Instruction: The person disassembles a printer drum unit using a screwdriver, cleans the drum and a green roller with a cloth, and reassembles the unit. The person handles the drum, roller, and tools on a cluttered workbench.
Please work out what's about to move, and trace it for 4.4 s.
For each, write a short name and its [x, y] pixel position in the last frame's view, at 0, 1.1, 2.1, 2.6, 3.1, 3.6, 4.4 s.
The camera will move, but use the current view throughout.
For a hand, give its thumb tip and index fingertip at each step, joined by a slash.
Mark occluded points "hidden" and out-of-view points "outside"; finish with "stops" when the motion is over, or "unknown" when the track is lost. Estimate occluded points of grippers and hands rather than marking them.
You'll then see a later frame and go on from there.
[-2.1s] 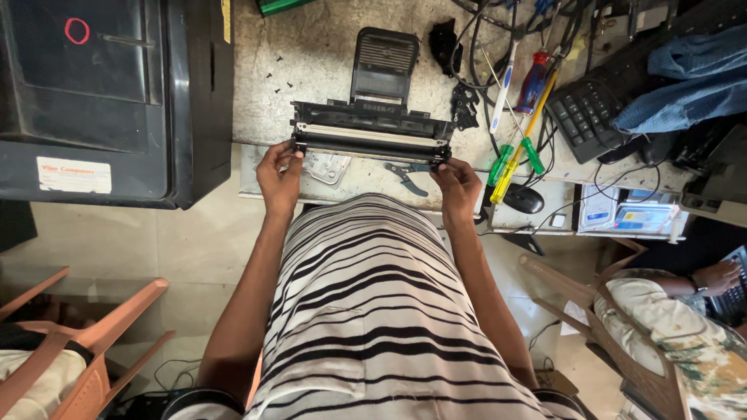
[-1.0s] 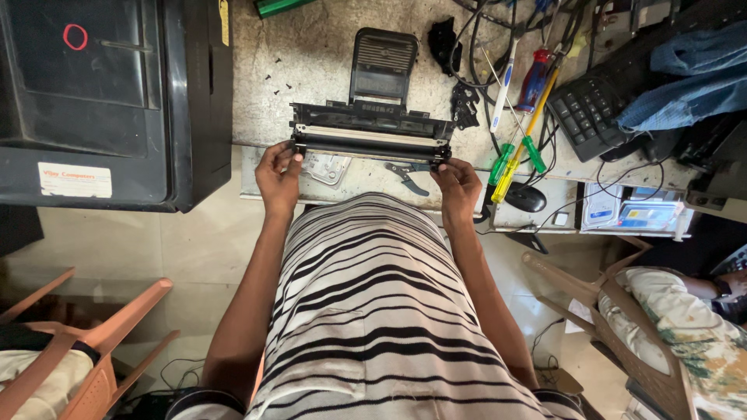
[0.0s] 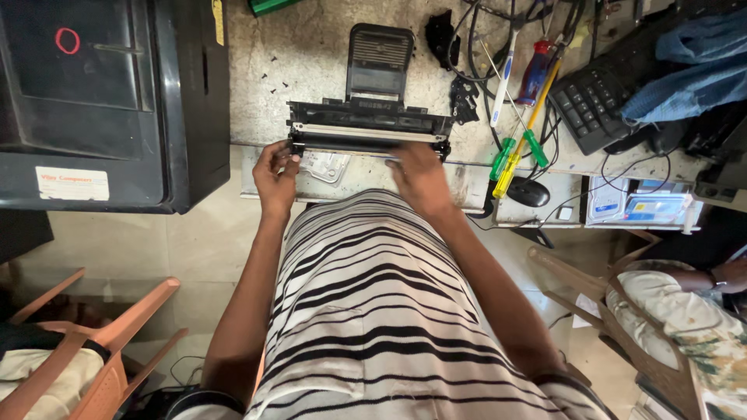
black Samsung toner cartridge: [371, 117] [364, 117] [366, 113] [378, 98] [380, 118] [400, 133] [410, 134]
black roller with metal shaft: [368, 145] [361, 145] [450, 125] [504, 106] [584, 177] [646, 184] [640, 177]
left hand: [301, 150]/[291, 134] [294, 151]/[285, 126] [300, 121]/[291, 100] [264, 118]/[261, 86] [349, 164]/[339, 120] [340, 168]/[346, 124] [337, 171]/[357, 136]
right hand: [390, 164]/[394, 157] [357, 160]/[351, 145] [436, 137]/[443, 141] [480, 127]/[488, 137] [544, 202]/[533, 197] [665, 224]/[595, 202] [633, 212]/[578, 198]

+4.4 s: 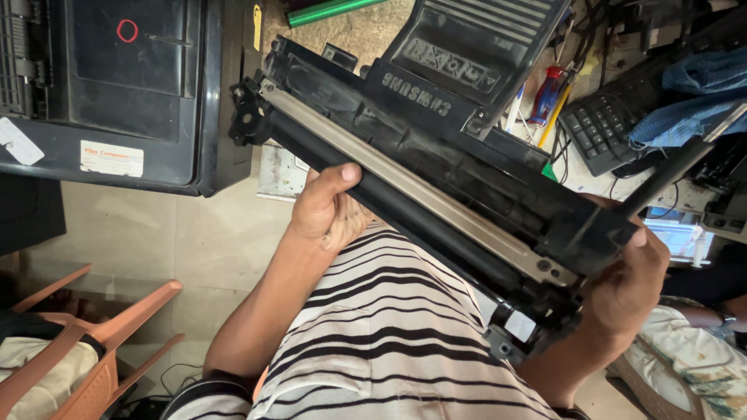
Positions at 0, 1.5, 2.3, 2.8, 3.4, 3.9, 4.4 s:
black Samsung toner cartridge: [426, 142] [454, 140] [433, 145] [453, 146] [455, 144] [439, 148] [436, 147]
black roller with metal shaft: [648, 196] [447, 193] [431, 200] [440, 202] [447, 200] [434, 203] [430, 202]
left hand: [354, 172]/[375, 141] [413, 196]/[413, 191] [369, 203]/[376, 209] [391, 192]/[403, 193] [391, 205]/[400, 204] [370, 205]/[367, 222] [372, 205]/[367, 218]
right hand: [641, 229]/[587, 215] [417, 198]/[431, 181] [402, 206]/[407, 183] [412, 206]/[416, 183] [411, 201]/[417, 181] [401, 207]/[402, 179] [393, 211]/[396, 181]

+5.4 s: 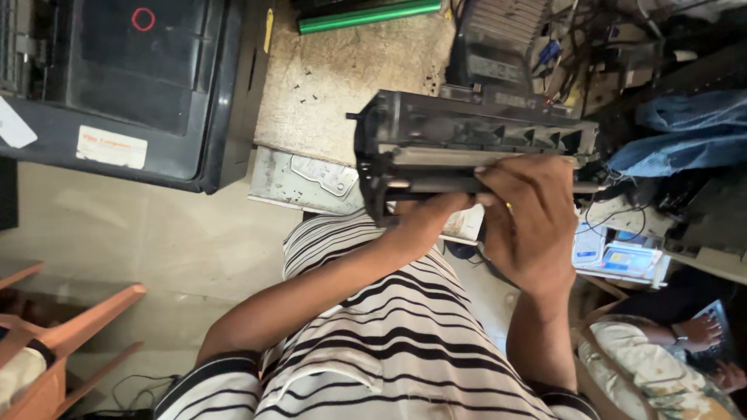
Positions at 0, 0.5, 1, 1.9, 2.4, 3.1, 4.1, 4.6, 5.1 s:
black Samsung toner cartridge: [484, 128] [499, 135] [516, 135] [485, 132] [456, 131] [470, 136] [481, 139] stops
black roller with metal shaft: [490, 186] [501, 191] [522, 193] [480, 185] [455, 188] [473, 190] [503, 208] [494, 211] [490, 213]
left hand: [459, 207]/[480, 196] [469, 198]/[479, 197] [509, 205]/[524, 191] [422, 180]/[443, 179] [362, 155]/[387, 162] [397, 170]/[415, 179] [406, 188]/[423, 192] [399, 195]/[422, 198] [401, 191]/[433, 193]
right hand: [483, 192]/[485, 174] [489, 192]/[488, 176] [518, 196]/[537, 193] [443, 189]/[438, 164] [388, 193]/[388, 151] [423, 192]/[417, 154] [465, 209]/[443, 177] [446, 207]/[434, 178] [441, 203]/[433, 185]

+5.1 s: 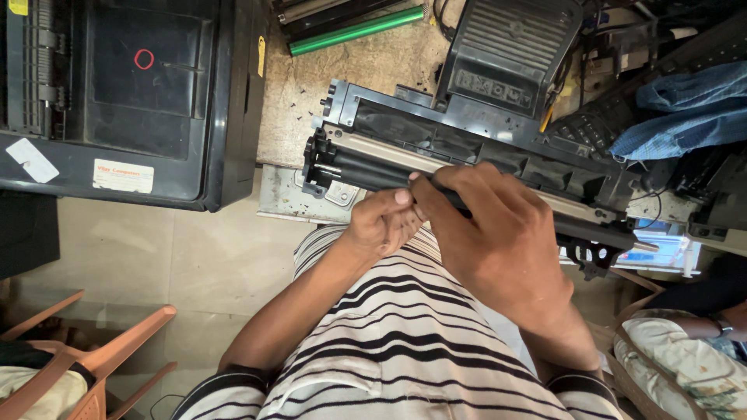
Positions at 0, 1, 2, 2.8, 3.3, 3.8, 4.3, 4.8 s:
black Samsung toner cartridge: [479, 142] [472, 141] [413, 152] [424, 190] [427, 205] [431, 185] [424, 192] [421, 186]
black roller with metal shaft: [481, 208] [464, 203] [405, 219] [430, 256] [449, 317] [491, 316] [467, 312] [433, 272]
left hand: [401, 195]/[434, 195] [397, 182]/[424, 195] [350, 214]/[377, 189] [364, 289]/[377, 300] [413, 309]/[423, 288] [426, 267]/[437, 240] [421, 270]/[433, 232] [418, 288]/[432, 255]
right hand: [432, 202]/[422, 185] [427, 220]/[418, 188] [573, 256]/[589, 250] [485, 240]/[491, 233] [512, 294]/[519, 293] [459, 311]/[479, 315] [477, 283]/[500, 283] [481, 235]/[491, 244]

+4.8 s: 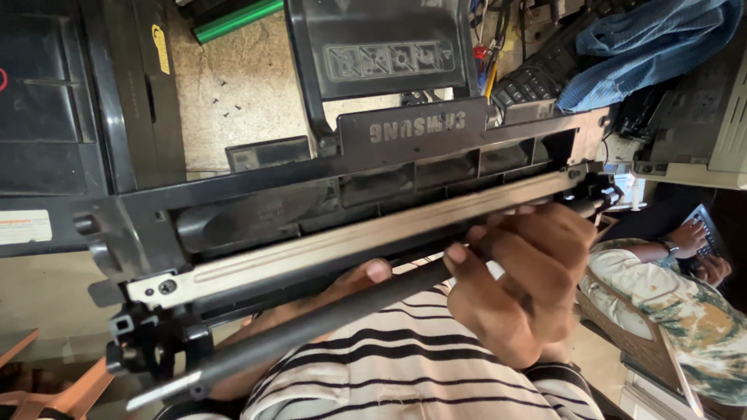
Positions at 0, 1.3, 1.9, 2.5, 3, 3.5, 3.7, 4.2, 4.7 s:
black Samsung toner cartridge: [373, 184] [431, 142] [438, 145] [441, 148] [438, 142] [377, 133] [353, 142] [343, 162] [353, 134]
black roller with metal shaft: [391, 293] [439, 226] [439, 226] [443, 230] [435, 223] [375, 199] [353, 194] [340, 202] [351, 165]
left hand: [384, 296]/[395, 259] [418, 247]/[414, 236] [421, 242]/[416, 233] [419, 245]/[419, 237] [413, 236]/[416, 222] [344, 213]/[354, 206] [327, 206]/[335, 202] [326, 206]/[344, 193] [250, 179]/[248, 152]
right hand: [439, 243]/[450, 254] [515, 219]/[500, 209] [512, 210]/[494, 211] [510, 222]/[494, 217] [491, 208]/[474, 211] [412, 222]/[406, 217] [507, 228]/[551, 209] [428, 214]/[432, 176] [431, 177]/[432, 150]

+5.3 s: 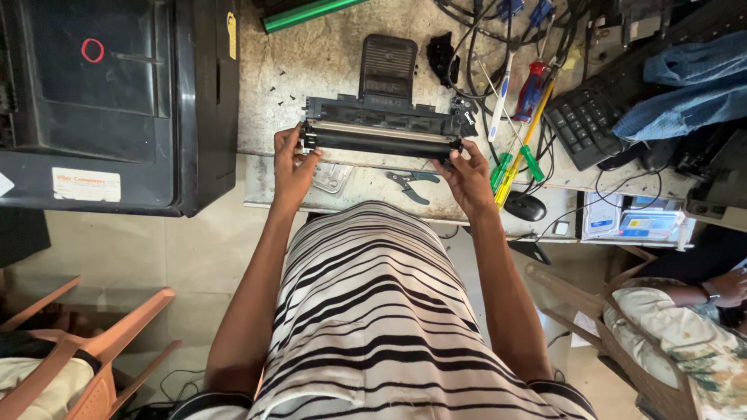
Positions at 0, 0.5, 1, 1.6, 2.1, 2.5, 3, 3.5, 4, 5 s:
green drum roller: [317, 9] [317, 9] [317, 9] [317, 9] [317, 9] [317, 9] outside [355, 11] [408, 33] [392, 109]
left hand: [322, 147]/[308, 112] [323, 136]/[303, 117] [325, 141]/[302, 121] [325, 142]/[302, 122] [308, 136]/[288, 115] [282, 44]/[265, 13] [273, 55]/[264, 30] [287, 60]/[273, 42] [317, 146]/[305, 138] [351, 33]/outside
right hand: [452, 147]/[455, 136] [446, 151]/[448, 137] [439, 154]/[449, 138] [440, 156]/[449, 138] [441, 169]/[457, 151] [438, 175]/[449, 164] [467, 192]/[482, 175] [530, 161]/[543, 147] [393, 150]/[391, 134] [390, 186]/[396, 164]

